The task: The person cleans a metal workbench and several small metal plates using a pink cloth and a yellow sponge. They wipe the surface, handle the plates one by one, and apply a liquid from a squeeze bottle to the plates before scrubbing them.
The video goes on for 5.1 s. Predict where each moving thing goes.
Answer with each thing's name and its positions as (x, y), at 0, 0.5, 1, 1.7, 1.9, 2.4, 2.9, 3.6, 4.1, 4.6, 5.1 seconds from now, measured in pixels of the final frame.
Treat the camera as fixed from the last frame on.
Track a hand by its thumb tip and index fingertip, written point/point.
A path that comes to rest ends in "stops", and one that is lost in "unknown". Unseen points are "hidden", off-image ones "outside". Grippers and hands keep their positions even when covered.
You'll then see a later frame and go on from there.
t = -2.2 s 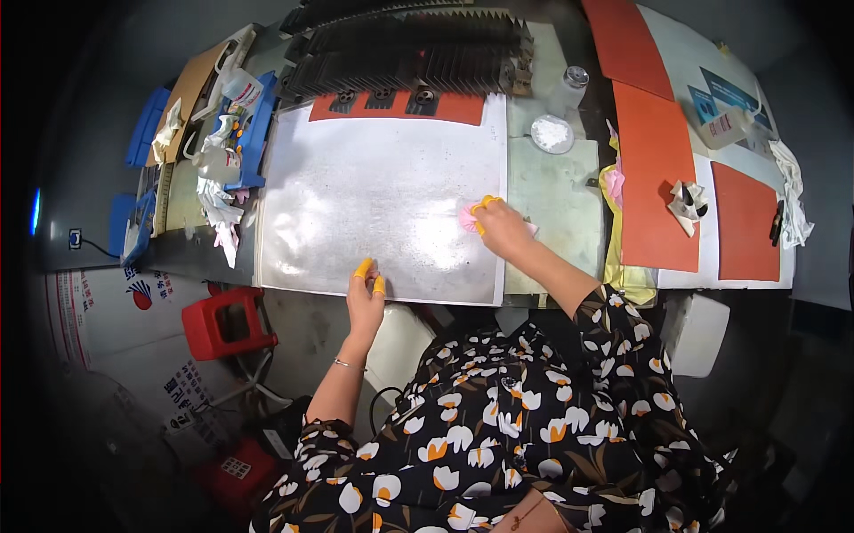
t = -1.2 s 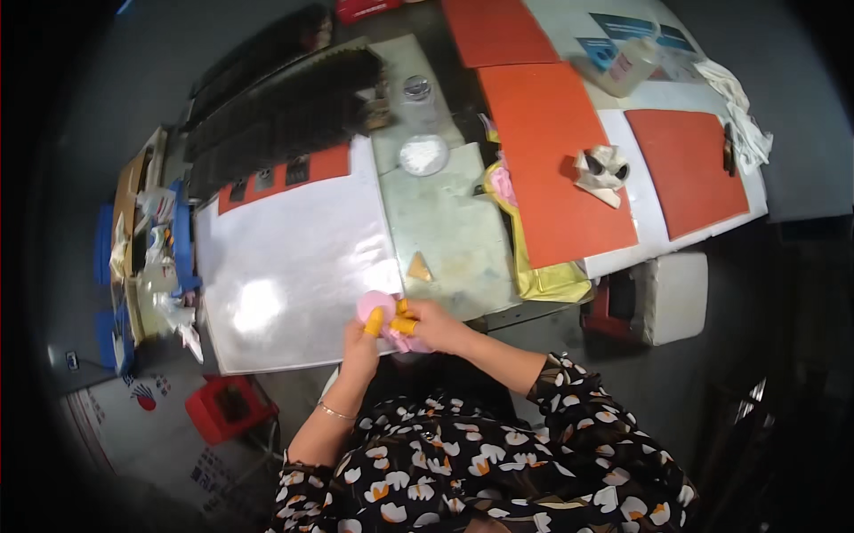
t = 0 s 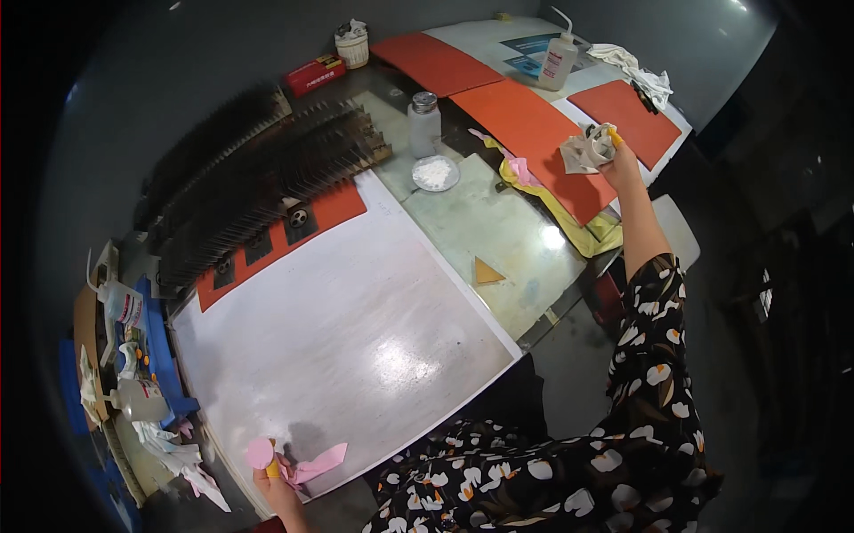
pink cloth wrapped around a round pad: (280, 462) (262, 479) (222, 479) (210, 473) stops
crumpled stained white rag: (588, 149) (315, 381) (261, 374) (357, 408) (452, 364) (667, 47) hidden hidden hidden hidden hidden
pink rag with black and green stains: hidden (163, 462) (163, 462) (163, 462) (163, 462) (163, 462) (163, 462) (163, 462) (166, 462) (189, 499) (192, 507)
left hand: (273, 451)/(272, 440) (254, 480)/(252, 472) (224, 476)/(200, 466) (352, 422)/(350, 416) (387, 430)/(391, 412) (349, 401)/(345, 383) (324, 429)/(320, 412) (207, 524)/(197, 519) (185, 463)/(174, 454) (191, 496)/(190, 490) (197, 494)/(182, 488)
right hand: (611, 132)/(599, 128) (286, 364)/(284, 381) (249, 368)/(250, 350) (349, 418)/(328, 393) (460, 382)/(443, 359) (657, 64)/(684, 57) (566, 223)/(566, 215) (302, 412)/(294, 413) (285, 424)/(279, 424) (214, 487)/(202, 484) (211, 445)/(201, 436)

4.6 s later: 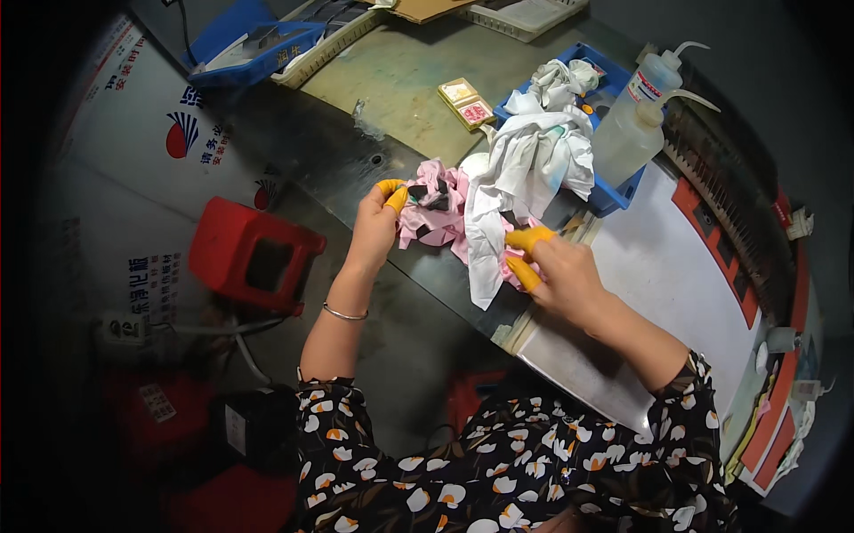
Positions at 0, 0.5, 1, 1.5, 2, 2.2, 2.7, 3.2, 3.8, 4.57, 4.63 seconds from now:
pink rag with black and green stains: (432, 203) (428, 214) (428, 233) (537, 297) (586, 321) (588, 324) (644, 320) (712, 335) (602, 330) (583, 344) (584, 341)
left hand: (403, 190)/(409, 185) (423, 205)/(413, 174) (400, 202)/(423, 197) (471, 243)/(472, 239) (539, 282)/(540, 257) (551, 270)/(558, 263) (622, 287)/(613, 288) (688, 349)/(691, 324) (590, 363)/(586, 355) (541, 374)/(548, 369) (545, 366)/(551, 360)
right hand: (518, 264)/(517, 245) (559, 240)/(559, 220) (445, 239)/(457, 216) (597, 276)/(589, 275) (677, 329)/(681, 311) (618, 324)/(631, 288) (698, 289)/(685, 290) (750, 307)/(729, 299) (701, 316)/(695, 314) (633, 334)/(638, 317) (633, 326)/(635, 313)

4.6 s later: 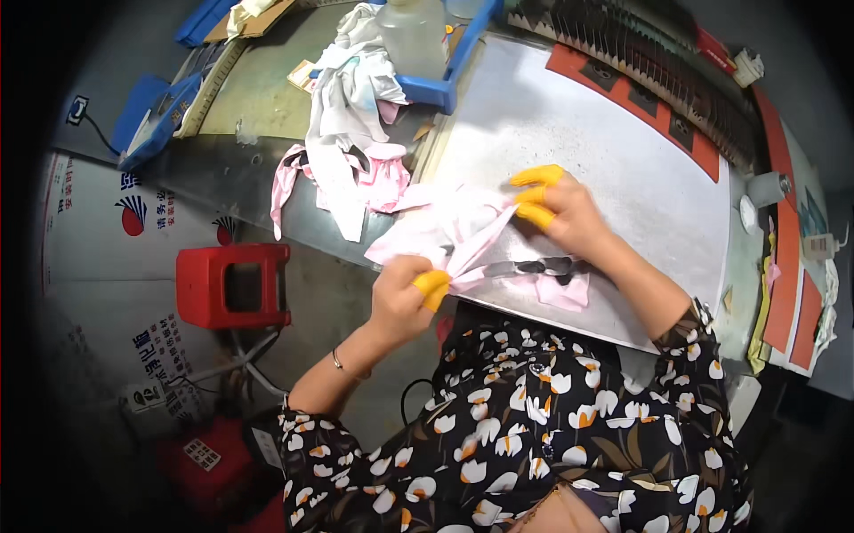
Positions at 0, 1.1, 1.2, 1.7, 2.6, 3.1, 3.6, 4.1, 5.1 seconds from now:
pink cloth wrapped around a round pad: (384, 177) (384, 177) (384, 177) (453, 166) (538, 195) (534, 184) (558, 179) (572, 187) (572, 187)
pink rag with black and green stains: (460, 240) (215, 226) (208, 172) (304, 114) (300, 123) (238, 208) (305, 309) (312, 413) (235, 499)
pink rag with black stains: (291, 175) (291, 175) (291, 175) (291, 175) (281, 166) (229, 216) (299, 320) (306, 420) (233, 503)
left hand: (437, 280)/(438, 272) (237, 211)/(222, 197) (213, 165)/(202, 148) (291, 124)/(278, 103) (289, 134)/(280, 109) (235, 207)/(234, 194) (273, 303)/(280, 273) (298, 413)/(296, 394) (235, 508)/(231, 504)
right hand: (523, 207)/(519, 192) (447, 170)/(437, 152) (421, 163)/(417, 144) (500, 163)/(484, 145) (556, 183)/(537, 169) (548, 170)/(532, 155) (582, 153)/(553, 129) (318, 425)/(273, 414) (202, 455)/(202, 457)

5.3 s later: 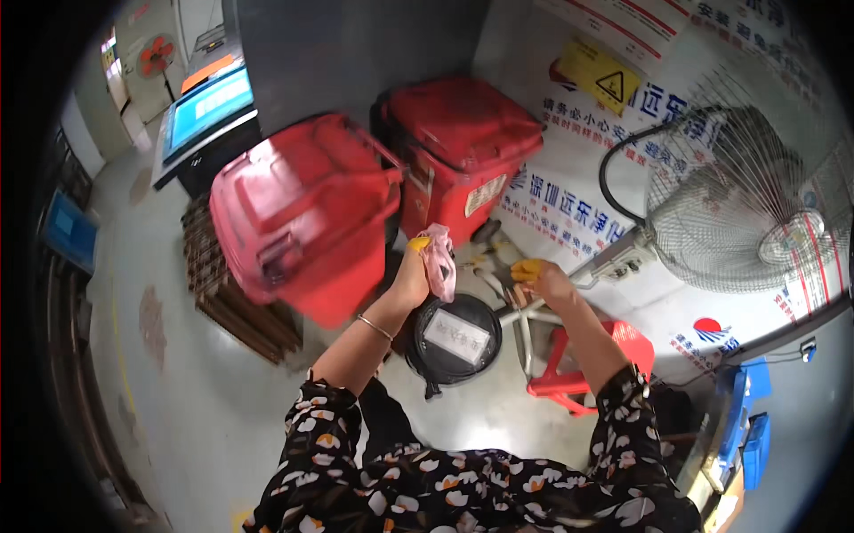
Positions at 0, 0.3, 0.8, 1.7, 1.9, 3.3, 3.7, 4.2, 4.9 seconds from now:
pink rag with black and green stains: (438, 260) (428, 144) (459, 119) hidden hidden hidden hidden hidden hidden
pink rag with black stains: (438, 260) (428, 145) (459, 120) hidden hidden hidden hidden hidden hidden
red trash bin lid: (462, 120) (462, 120) (467, 71) hidden hidden hidden hidden hidden hidden
left hand: (431, 237)/(441, 238) (425, 149)/(430, 147) (441, 127)/(446, 132) outside outside outside outside outside outside
right hand: (526, 273)/(518, 262) (512, 159)/(506, 156) (542, 108)/(540, 104) outside outside unknown

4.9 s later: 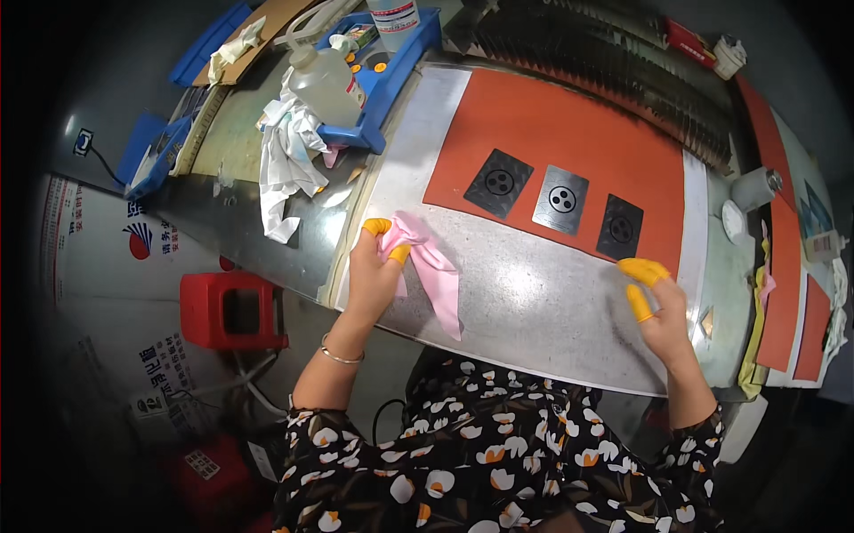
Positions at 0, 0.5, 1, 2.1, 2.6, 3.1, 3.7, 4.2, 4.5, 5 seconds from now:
pink cloth wrapped around a round pad: (424, 264) (513, 255) (569, 303) (584, 322) (617, 313) (653, 289) (654, 278) (650, 308) (619, 342) (584, 336)
left hand: (408, 245)/(398, 228) (483, 286)/(489, 271) (532, 268)/(533, 269) (573, 307)/(578, 303) (603, 292)/(605, 288) (648, 285)/(648, 278) (629, 280)/(635, 278) (629, 335)/(641, 243) (618, 368)/(637, 298) (584, 350)/(591, 347)
right hand: (633, 291)/(630, 265) (550, 229)/(542, 240) (602, 281)/(596, 291) (598, 315)/(595, 312) (682, 323)/(700, 307) (683, 318)/(691, 297) (698, 305)/(703, 291) (653, 325)/(652, 333) (641, 337)/(637, 346) (591, 362)/(609, 304)

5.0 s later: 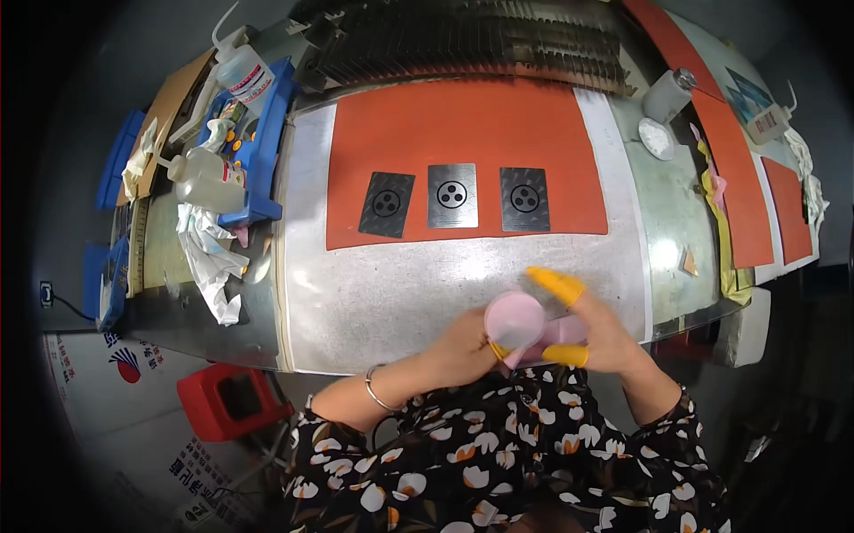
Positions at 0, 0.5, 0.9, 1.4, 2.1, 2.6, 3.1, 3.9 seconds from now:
pink cloth wrapped around a round pad: (518, 325) (536, 307) (556, 314) (562, 290) (619, 263) (620, 248) (631, 263) hidden
small metal plate: hidden hidden hidden hidden hidden (497, 56) (501, 194) (508, 250)
left hand: (522, 340)/(531, 333) (524, 324)/(526, 333) (546, 346)/(549, 272) (575, 257)/(571, 287) (431, 122)/(427, 113) (497, 31)/(480, 24) (480, 156)/(506, 159) (531, 267)/(537, 216)
right hand: (538, 346)/(534, 284) (529, 327)/(510, 314) (555, 301)/(540, 308) (560, 296)/(567, 283) (614, 212)/(607, 212) (600, 218)/(596, 221) (614, 216)/(611, 217) (689, 71)/(691, 66)

